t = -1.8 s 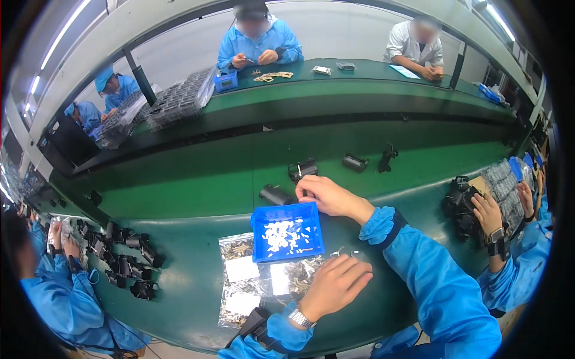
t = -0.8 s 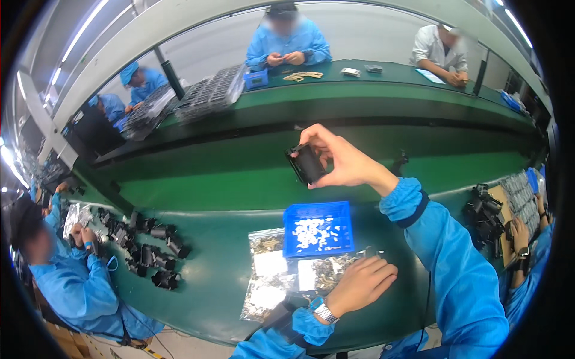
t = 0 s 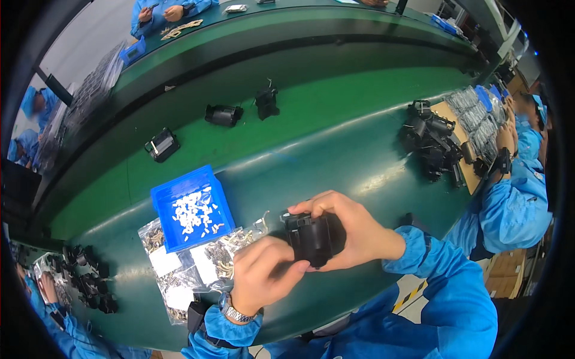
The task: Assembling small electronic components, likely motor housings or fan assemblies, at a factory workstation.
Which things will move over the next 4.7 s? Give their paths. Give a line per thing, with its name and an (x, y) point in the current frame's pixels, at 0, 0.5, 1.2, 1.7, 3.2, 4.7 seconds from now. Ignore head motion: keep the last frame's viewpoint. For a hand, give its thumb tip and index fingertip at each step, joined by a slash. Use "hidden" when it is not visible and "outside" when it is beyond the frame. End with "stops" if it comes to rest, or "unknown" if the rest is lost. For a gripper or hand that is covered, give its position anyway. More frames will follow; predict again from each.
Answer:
black plastic housing: (311, 239) (325, 264) stops
thin flex ribbon cable: hidden (282, 223) (287, 223) (297, 215) (294, 234) (310, 241)
left hand: (305, 258)/(286, 257) (281, 250)/(272, 248) (276, 224)/(278, 209) (278, 222)/(281, 217) (282, 238)/(281, 232) (307, 257)/(297, 232)
right hand: (310, 266)/(315, 217) (352, 259)/(304, 253) (325, 237)/(305, 213) (319, 223)/(304, 205) (304, 236)/(304, 230) (332, 253)/(331, 248)

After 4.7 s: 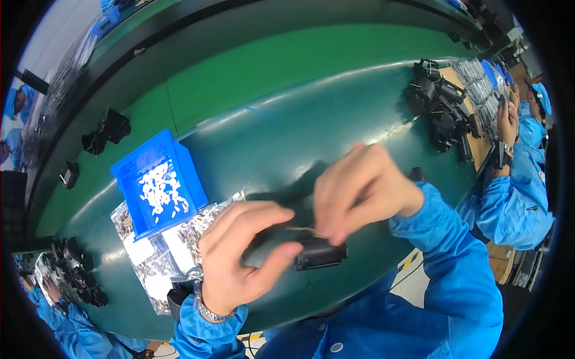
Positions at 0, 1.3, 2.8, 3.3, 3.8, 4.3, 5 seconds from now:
black plastic housing: (321, 253) (328, 234) (306, 233) (318, 239) (321, 241) (326, 233) (296, 212)
thin flex ribbon cable: (302, 229) (329, 257) hidden hidden hidden hidden (315, 242)
left hand: (299, 244)/(286, 214) (311, 269)/(311, 236) (285, 255)/(288, 248) (288, 251)/(282, 250) (288, 241)/(284, 243) (290, 239)/(292, 231) (300, 249)/(296, 241)
right hand: (331, 244)/(329, 237) (345, 258)/(344, 252) (321, 259)/(316, 249) (316, 253)/(301, 230) (321, 258)/(304, 227) (328, 252)/(309, 223) (327, 242)/(323, 234)

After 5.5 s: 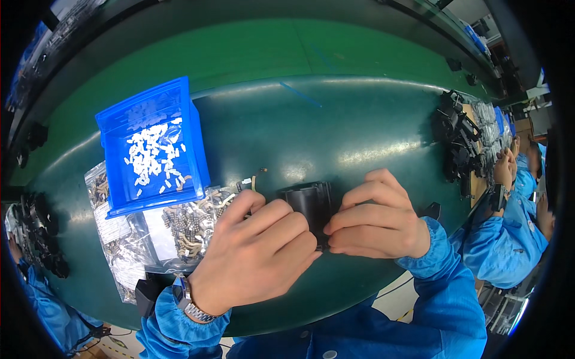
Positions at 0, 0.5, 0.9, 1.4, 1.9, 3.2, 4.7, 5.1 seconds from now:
black plastic housing: (311, 209) (311, 207) (316, 206) (328, 230) (283, 18) (74, 61) stops
black plastic housing: hidden hidden hidden hidden hidden (448, 112) (325, 251) (325, 251)
left hand: (305, 255)/(301, 248) (306, 257)/(303, 249) (310, 256)/(308, 248) (313, 247)/(315, 232) (327, 235)/(334, 221) (302, 232)/(313, 231) (262, 274)/(284, 271) (172, 328)/(151, 278)
right hand: (333, 246)/(337, 239) (335, 249)/(336, 240) (329, 244)/(332, 229) (328, 229)/(296, 198) (262, 48)/(292, 22) (435, 123)/(441, 109) (353, 306)/(365, 218) (266, 283)/(261, 274)

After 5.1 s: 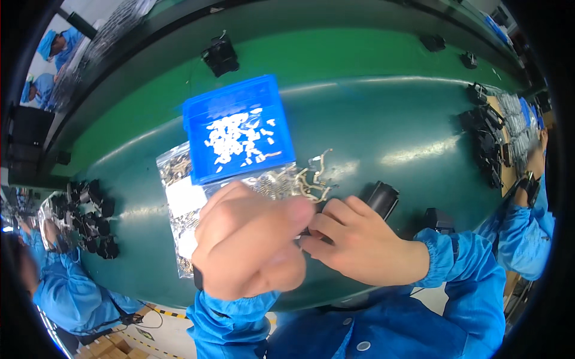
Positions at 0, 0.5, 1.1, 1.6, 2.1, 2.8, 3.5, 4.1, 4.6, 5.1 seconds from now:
thin flex ribbon cable: hidden hidden (360, 171) (359, 188) (351, 175) (358, 187) (358, 191) (368, 188) (357, 197) (366, 205)
left hand: (282, 239)/(282, 187) (284, 199)/(307, 173) (322, 202)/(332, 195) (351, 199)/(350, 180) (351, 198)/(349, 185) (353, 198)/(349, 185) (348, 196)/(350, 183) (229, 156)/(247, 132) (351, 198)/(349, 188) (358, 211)/(361, 195)
right hand: (325, 252)/(322, 243) (318, 251)/(316, 244) (377, 178)/(381, 170) (372, 187)/(377, 176) (360, 210)/(373, 187) (363, 192)/(367, 184) (359, 198)/(364, 187) (367, 195)/(373, 187) (360, 202)/(365, 190) (365, 213)/(358, 191)

